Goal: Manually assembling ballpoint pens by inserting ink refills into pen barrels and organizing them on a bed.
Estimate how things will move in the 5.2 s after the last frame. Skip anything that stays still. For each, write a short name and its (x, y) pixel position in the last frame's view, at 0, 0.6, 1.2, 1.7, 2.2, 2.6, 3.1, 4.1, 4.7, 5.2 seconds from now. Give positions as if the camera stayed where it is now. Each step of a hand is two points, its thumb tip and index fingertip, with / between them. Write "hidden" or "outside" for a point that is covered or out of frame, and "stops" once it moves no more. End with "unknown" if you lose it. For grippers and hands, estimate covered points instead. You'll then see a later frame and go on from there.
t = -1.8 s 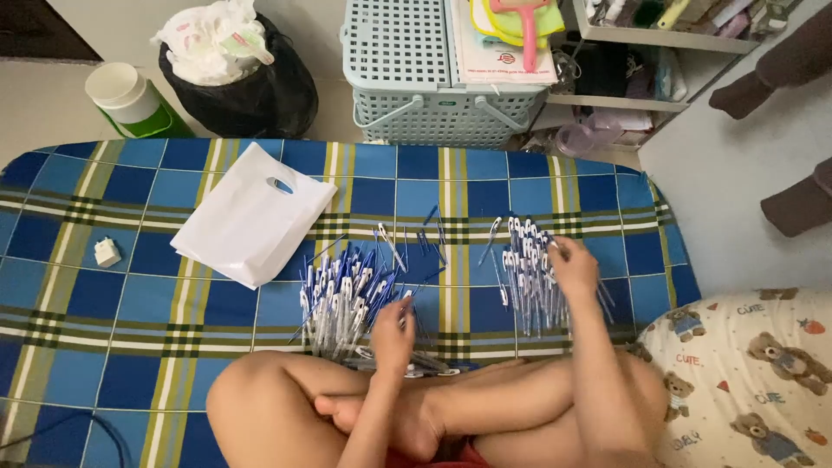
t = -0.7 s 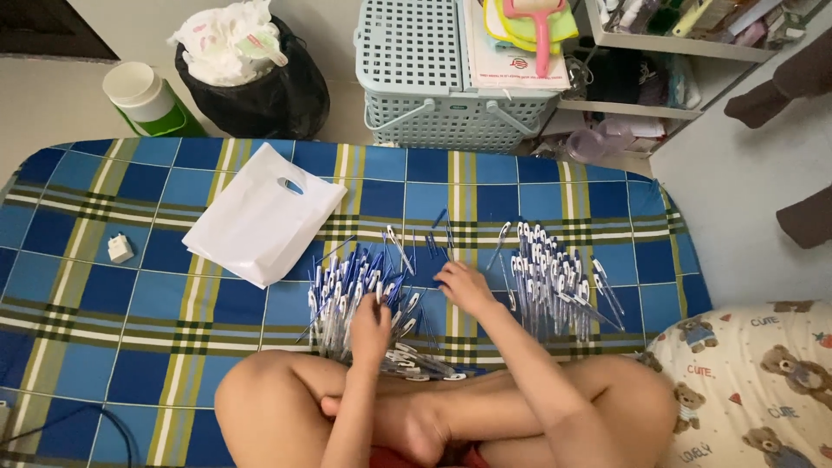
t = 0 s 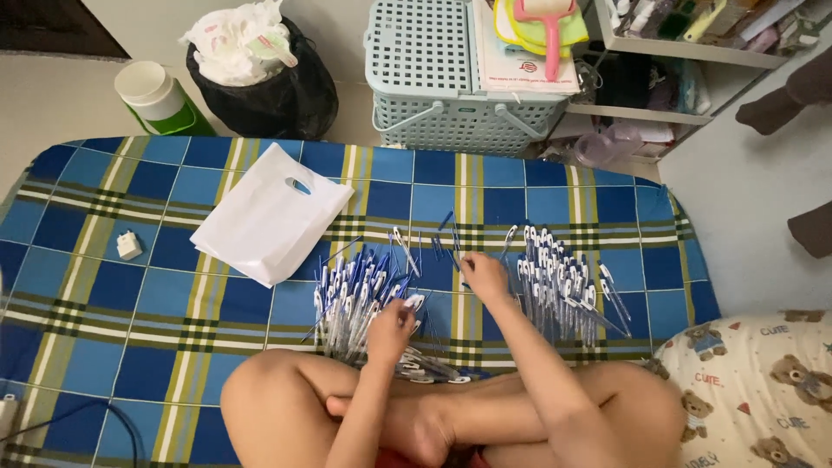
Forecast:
clear pen barrel with white clip: (407, 306) (432, 304) (429, 307) (427, 307) (423, 306) (420, 306) (419, 313) (422, 303) stops
thin blue ink refill: (455, 260) (450, 262) (449, 296) (445, 302) (446, 309) (443, 310) (441, 312) (441, 310) stops
left hand: (413, 314)/(411, 311) (434, 304)/(434, 298) (444, 306)/(445, 310) (440, 307)/(442, 309) (440, 303)/(440, 304) (436, 301)/(440, 303) (441, 300)/(443, 304) (436, 299)/(440, 300) (438, 304)/(437, 288) (440, 305)/(441, 291)
right hand: (459, 264)/(461, 263) (456, 275)/(458, 274) (457, 301)/(452, 297) (446, 302)/(447, 304) (444, 303)/(445, 306) (443, 302)/(443, 306) (442, 302)/(439, 304) (442, 297)/(447, 307) (444, 296)/(444, 301) (446, 299)/(443, 300)

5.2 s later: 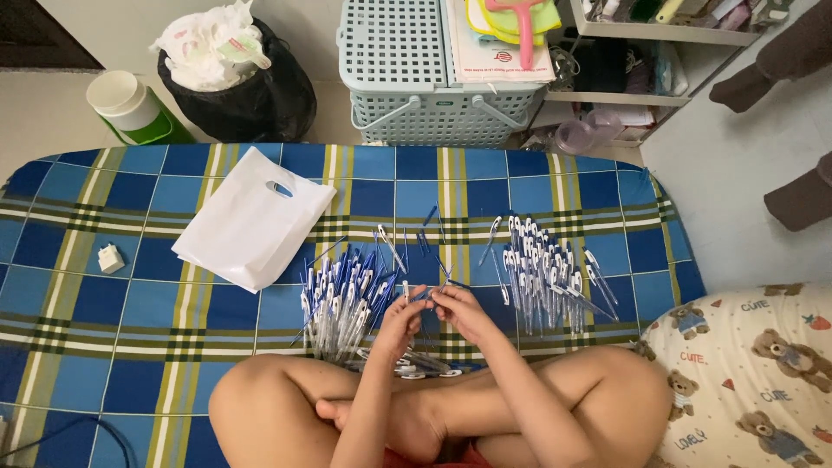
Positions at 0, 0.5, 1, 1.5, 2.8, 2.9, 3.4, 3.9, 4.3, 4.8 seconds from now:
left hand: (426, 300)/(427, 286) (429, 304)/(422, 286) (433, 304)/(427, 292) (424, 297)/(426, 293) (424, 297)/(426, 294) (421, 295)/(424, 294) (411, 292)/(413, 289) (416, 294)/(417, 288) stops
right hand: (432, 293)/(429, 295) (430, 295)/(431, 302) (428, 296)/(429, 297) (430, 294)/(432, 300) (429, 298)/(428, 303) (429, 298)/(428, 303) (437, 282)/(435, 283) stops

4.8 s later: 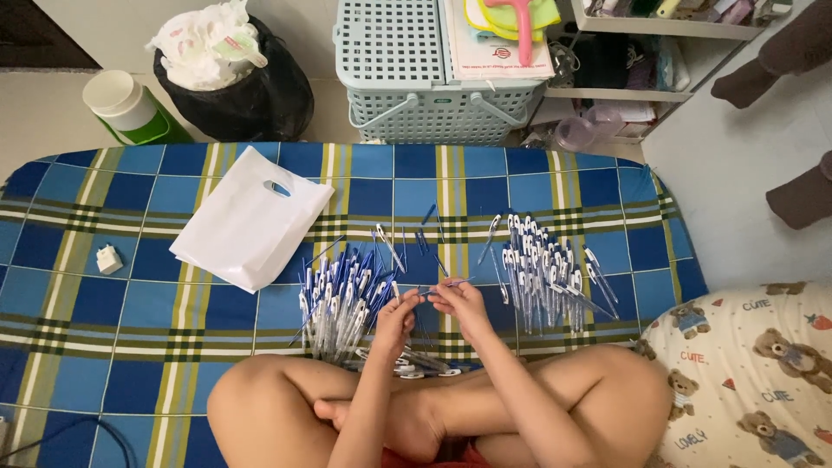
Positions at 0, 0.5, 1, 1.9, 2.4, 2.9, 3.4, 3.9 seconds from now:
clear pen barrel with white clip: (397, 295) (410, 300) (421, 307) (415, 299) (423, 303) stops
small blue pen cap: (456, 283) (456, 283) (455, 282) (454, 282) (443, 288) (439, 305) hidden hidden
left hand: (419, 295)/(419, 287) (428, 297)/(425, 285) (433, 303)/(434, 293) (420, 297)/(426, 292) (430, 304)/(429, 297) (436, 312)/(436, 304) (433, 310)/(433, 302) (436, 308)/(434, 294)
right hand: (436, 283)/(439, 283) (437, 282)/(436, 291) (448, 276)/(448, 283) (460, 278)/(461, 274) (448, 291)/(446, 287) (442, 301)/(447, 314) (439, 299)/(442, 304) (432, 303)/(437, 303)

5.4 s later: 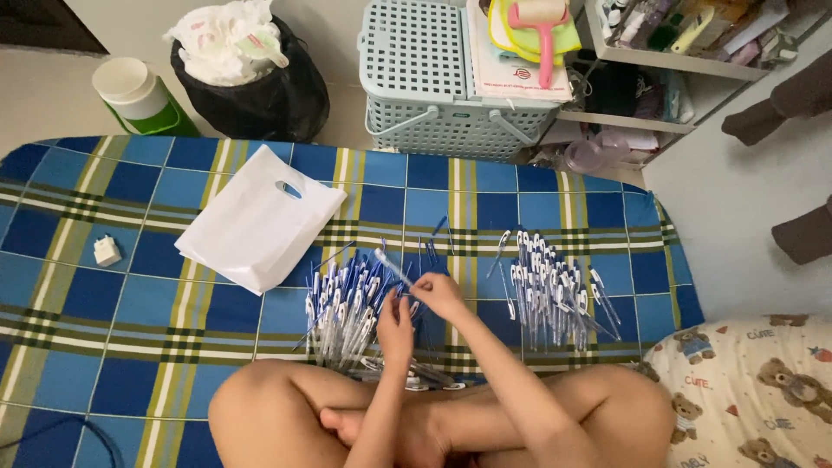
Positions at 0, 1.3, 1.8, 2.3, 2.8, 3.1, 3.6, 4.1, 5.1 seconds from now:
clear pen barrel with white clip: (397, 270) (448, 321) (450, 324) (447, 324) (449, 325) (450, 326) (442, 317) (441, 317) (435, 309)
thin blue ink refill: hidden (485, 284) (484, 294) (480, 295) (477, 295) (470, 298) (467, 300) (465, 301) hidden
left hand: (406, 298)/(396, 287) (443, 324)/(439, 318) (445, 325)/(447, 317) (441, 323)/(441, 316) (443, 322)/(443, 318) (444, 324)/(445, 317) (435, 318)/(438, 307) (438, 320)/(440, 308) (441, 313)/(440, 310)
right hand: (407, 289)/(413, 289) (464, 296)/(465, 290) (471, 298)/(472, 298) (469, 298)/(469, 300) (468, 300)/(469, 300) (457, 304)/(459, 306) (475, 292)/(477, 295) (474, 295)/(475, 295) (445, 278)/(449, 273)

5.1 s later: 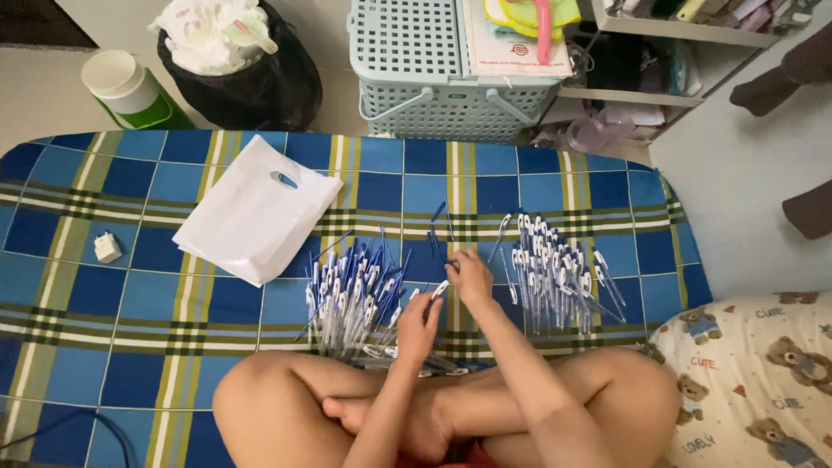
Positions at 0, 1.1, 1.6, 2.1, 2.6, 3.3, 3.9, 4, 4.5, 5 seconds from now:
clear pen barrel with white clip: (434, 295) (440, 295) (445, 301) (455, 293) (569, 257) hidden hidden hidden hidden hidden
clear pen barrel with white clip: hidden hidden hidden hidden hidden hidden hidden (397, 304) (396, 285) (398, 295)
thin blue ink refill: hidden hidden hidden hidden hidden (422, 299) (440, 285) (439, 286) (435, 284) (442, 286)
small blue pen cap: (452, 264) (453, 279) (453, 288) hidden hidden hidden hidden hidden hidden hidden
left hand: (440, 299)/(440, 296) (439, 303)/(442, 284) (448, 308)/(452, 298) (449, 308)/(446, 290) (455, 319)/(461, 306) (401, 299)/(402, 298) (404, 299)/(402, 299) (408, 307)/(404, 305) (400, 294)/(397, 290) (396, 304)/(395, 302)
right hand: (444, 263)/(449, 258) (457, 268)/(456, 272) (452, 282)/(452, 285) (460, 275)/(463, 270) (561, 254)/(570, 249) (429, 295)/(428, 296) (461, 292)/(458, 286) (461, 294)/(459, 287) (455, 287)/(452, 288) (476, 271)/(467, 278)

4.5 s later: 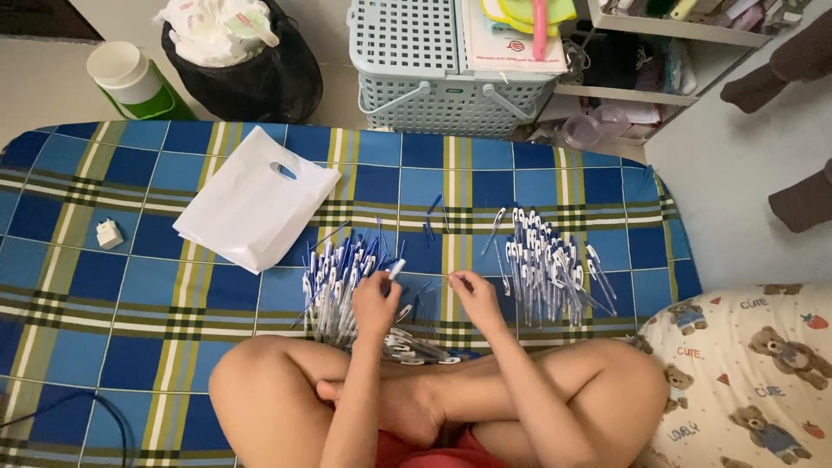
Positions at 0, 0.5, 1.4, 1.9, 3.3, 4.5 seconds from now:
clear pen barrel with white clip: (393, 274) (395, 285) (403, 290) (403, 286) (407, 290) (399, 281)
left hand: (397, 284)/(393, 280) (392, 294)/(391, 292) (410, 300)/(411, 297) (414, 301)/(414, 295) (415, 291)/(412, 285) (410, 282)/(408, 275)
right hand: (451, 277)/(447, 278) (471, 261)/(463, 268) (454, 267)/(447, 275) (456, 268)/(448, 275) (471, 262)/(462, 269) (428, 290)/(426, 281)

